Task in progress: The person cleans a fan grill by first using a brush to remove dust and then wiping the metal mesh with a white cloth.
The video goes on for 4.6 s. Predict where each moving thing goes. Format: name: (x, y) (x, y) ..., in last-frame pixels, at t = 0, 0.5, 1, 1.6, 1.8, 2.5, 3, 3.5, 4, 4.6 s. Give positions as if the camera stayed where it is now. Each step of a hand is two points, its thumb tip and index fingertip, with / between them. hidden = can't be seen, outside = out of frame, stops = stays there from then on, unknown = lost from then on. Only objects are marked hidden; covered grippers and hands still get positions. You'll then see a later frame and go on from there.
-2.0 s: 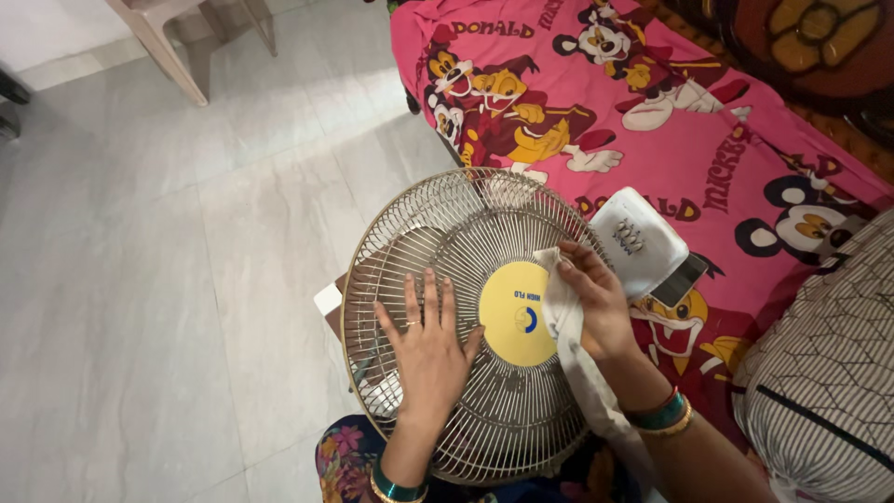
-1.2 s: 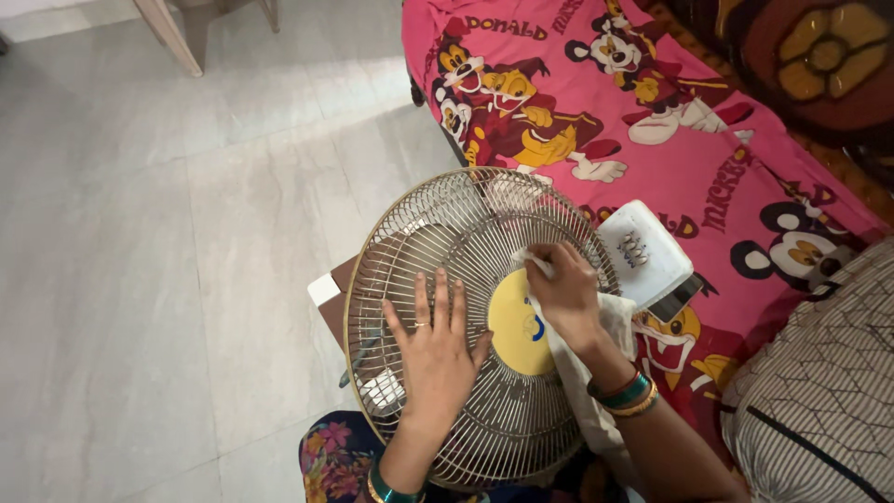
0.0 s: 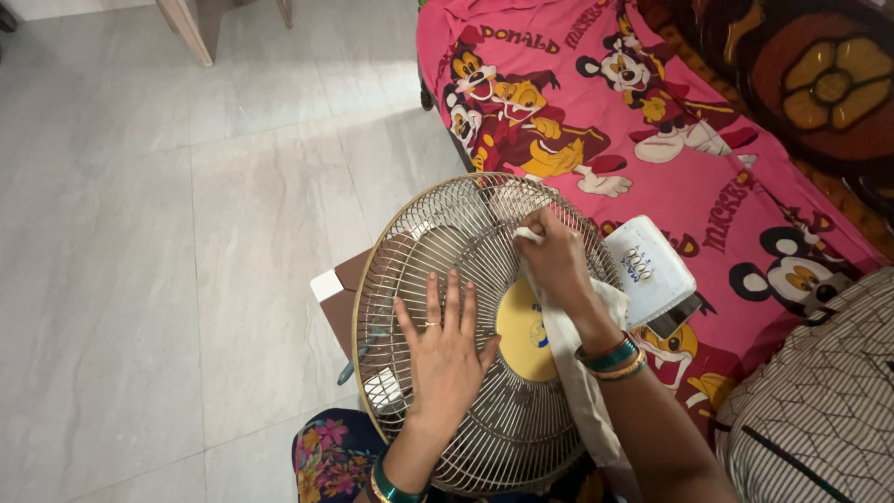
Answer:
white cloth: (576, 356) (575, 356) (575, 355) (589, 310) (590, 299) (553, 309) (564, 298) (571, 352) stops
right hand: (517, 237)/(524, 227) (521, 240)/(526, 234) (523, 255)/(529, 252) (511, 216)/(515, 218) (508, 214)/(514, 214) (569, 177)/(569, 178) (597, 161)/(576, 173) (529, 227)/(520, 214) (510, 230)/(510, 225) (507, 232)/(502, 221)

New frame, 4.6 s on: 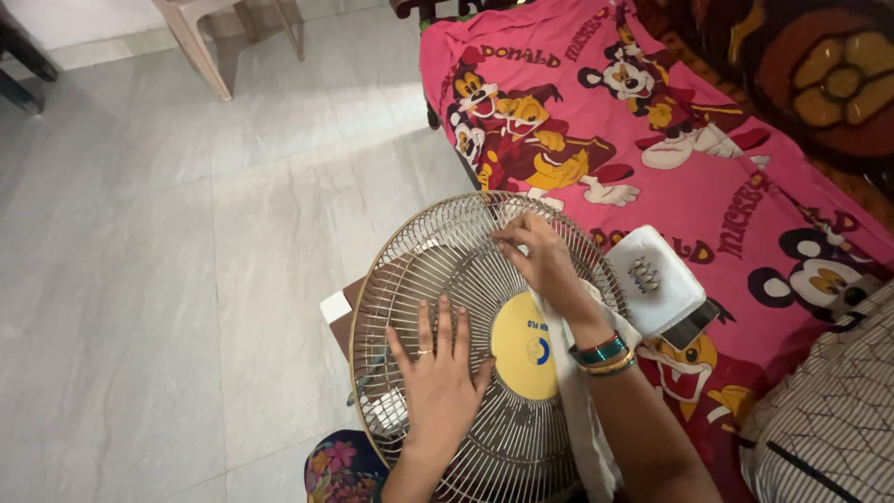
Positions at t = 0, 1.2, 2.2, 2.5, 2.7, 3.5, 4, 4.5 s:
white cloth: (571, 370) (570, 374) (559, 362) (534, 289) (521, 272) (550, 361) (473, 251) (487, 279)
left hand: (492, 357)/(458, 307) (491, 359)/(457, 311) (485, 363)/(456, 315) (484, 368)/(457, 318) (490, 367)/(453, 317) (494, 370)/(463, 316) (510, 376)/(470, 314) (505, 377)/(465, 312)
right hand: (501, 249)/(495, 237) (539, 237)/(543, 235) (515, 352)/(516, 306) (503, 206)/(506, 187) (494, 188)/(489, 185) (522, 421)/(528, 374) (404, 207)/(408, 203) (467, 269)/(457, 238)

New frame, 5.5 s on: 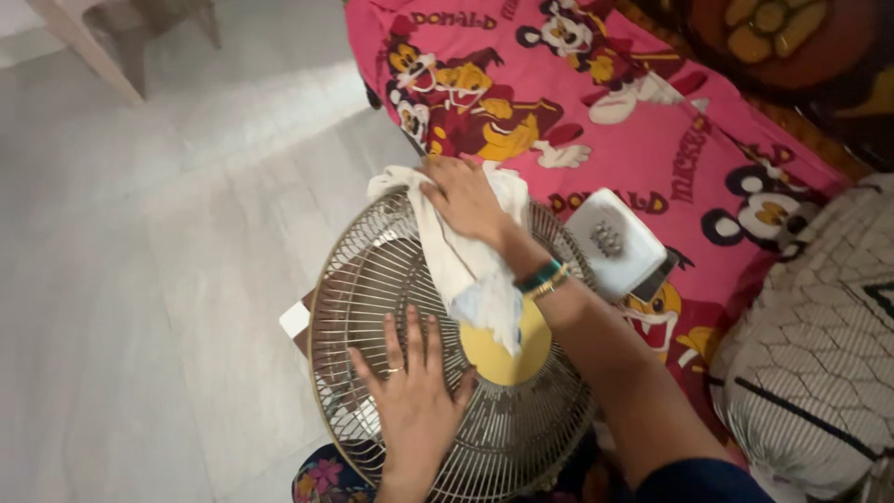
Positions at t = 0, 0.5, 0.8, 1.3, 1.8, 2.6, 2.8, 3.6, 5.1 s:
white cloth: (464, 251) (527, 243) (540, 255) (567, 330) (506, 316) (523, 360) (507, 321) (516, 356) (421, 307)
left hand: (472, 368)/(429, 317) (473, 364)/(428, 318) (469, 363)/(426, 319) (475, 380)/(438, 332) (491, 397)/(462, 346) (488, 405)/(463, 350) (490, 399)/(460, 348) (434, 377)/(399, 341) (390, 379)/(309, 342)
right hand: (423, 186)/(418, 165) (520, 184)/(522, 173) (559, 227)/(561, 212) (570, 339)/(572, 310) (510, 342)/(496, 312) (532, 407)/(524, 380) (508, 355)/(496, 328) (517, 403)/(511, 378) (359, 295)/(339, 283)

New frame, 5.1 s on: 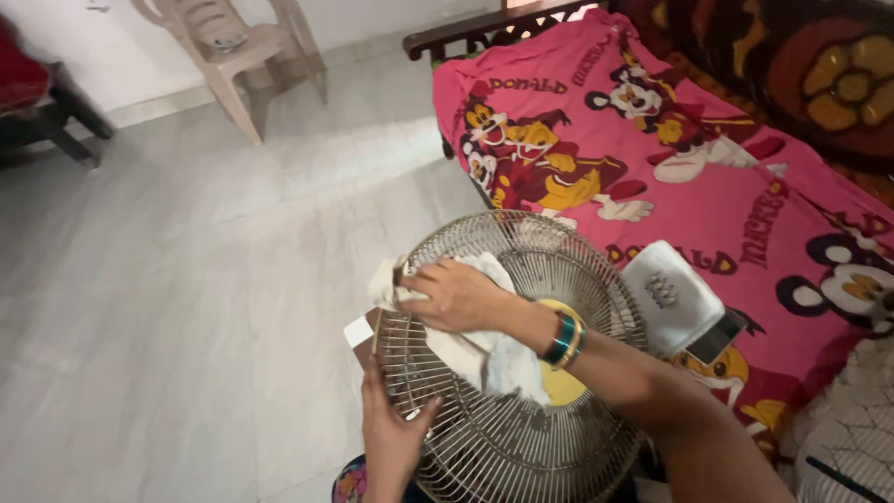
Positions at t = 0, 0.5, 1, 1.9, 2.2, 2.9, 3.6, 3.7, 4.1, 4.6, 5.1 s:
white cloth: (472, 335) (504, 269) (579, 275) (606, 382) (579, 433) outside (572, 412) (544, 453) (502, 404) (494, 353) (537, 491)
right hand: (418, 318)/(403, 305) (471, 220)/(466, 209) (579, 229)/(576, 220) (631, 355)/(633, 333) (586, 418)/(592, 381) outside (587, 385)/(578, 361) (549, 437)/(538, 417) (496, 361)/(477, 338) (496, 328)/(491, 309) outside/(508, 501)

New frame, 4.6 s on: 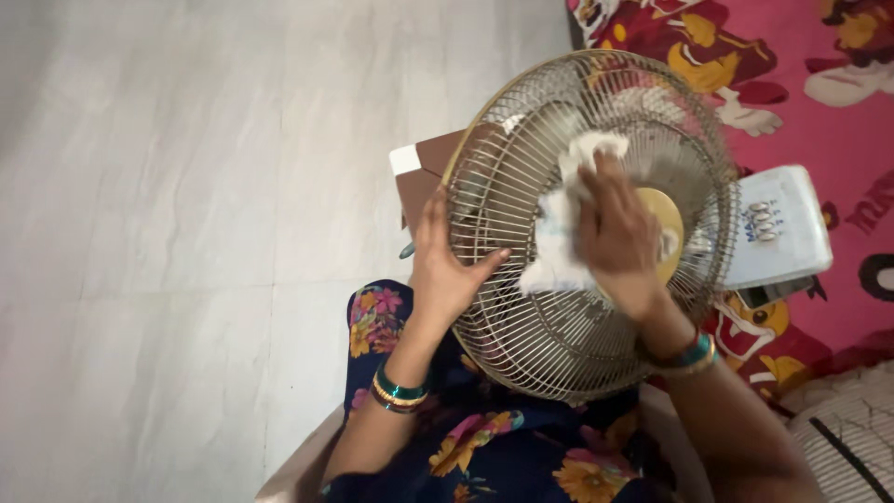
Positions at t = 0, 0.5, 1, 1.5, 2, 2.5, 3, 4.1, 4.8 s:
white cloth: (570, 224) (562, 362) (490, 256) (545, 353) (685, 291) (636, 314) stops
left hand: (505, 254)/(438, 187) (480, 241)/(440, 193) (444, 240)/(431, 201) (428, 237)/(420, 202) (436, 243)/(420, 199) (622, 307)/(620, 237) (632, 323)/(626, 262) stops
right hand: (586, 197)/(585, 174) (544, 388)/(532, 362) (468, 294)/(450, 260) (523, 397)/(505, 370) (673, 315)/(686, 285) (589, 334)/(598, 293) (677, 280)/(678, 260) (746, 305)/(746, 305) (726, 320)/(737, 342)

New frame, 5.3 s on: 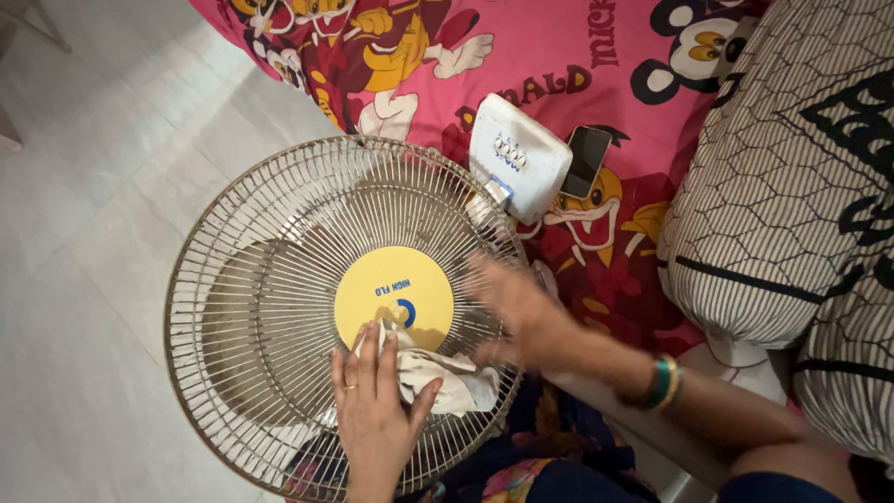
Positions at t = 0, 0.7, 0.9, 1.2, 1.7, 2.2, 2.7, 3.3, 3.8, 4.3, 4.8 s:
white cloth: (440, 374) (288, 280) (279, 215) (346, 126) (402, 248) (325, 232) (253, 210) (373, 234) (401, 253) (284, 149) (284, 164)
left hand: (439, 380)/(387, 336) (449, 385)/(382, 331) (443, 368)/(395, 320) (443, 364)/(397, 315) (455, 356)/(418, 313) (457, 361)/(419, 310) (448, 361)/(409, 314) (452, 361)/(416, 312) (455, 356)/(417, 310) (454, 364)/(407, 313) (455, 367)/(409, 317)
right hand: (478, 355)/(466, 283) (325, 295)/(290, 272) (304, 219)/(271, 189) (374, 148)/(368, 121) (424, 245)/(407, 221) (325, 264)/(285, 225) (245, 213)/(219, 153) (416, 290)/(380, 257) (414, 300)/(383, 258) (269, 120)/(280, 126) (298, 156)/(289, 127)

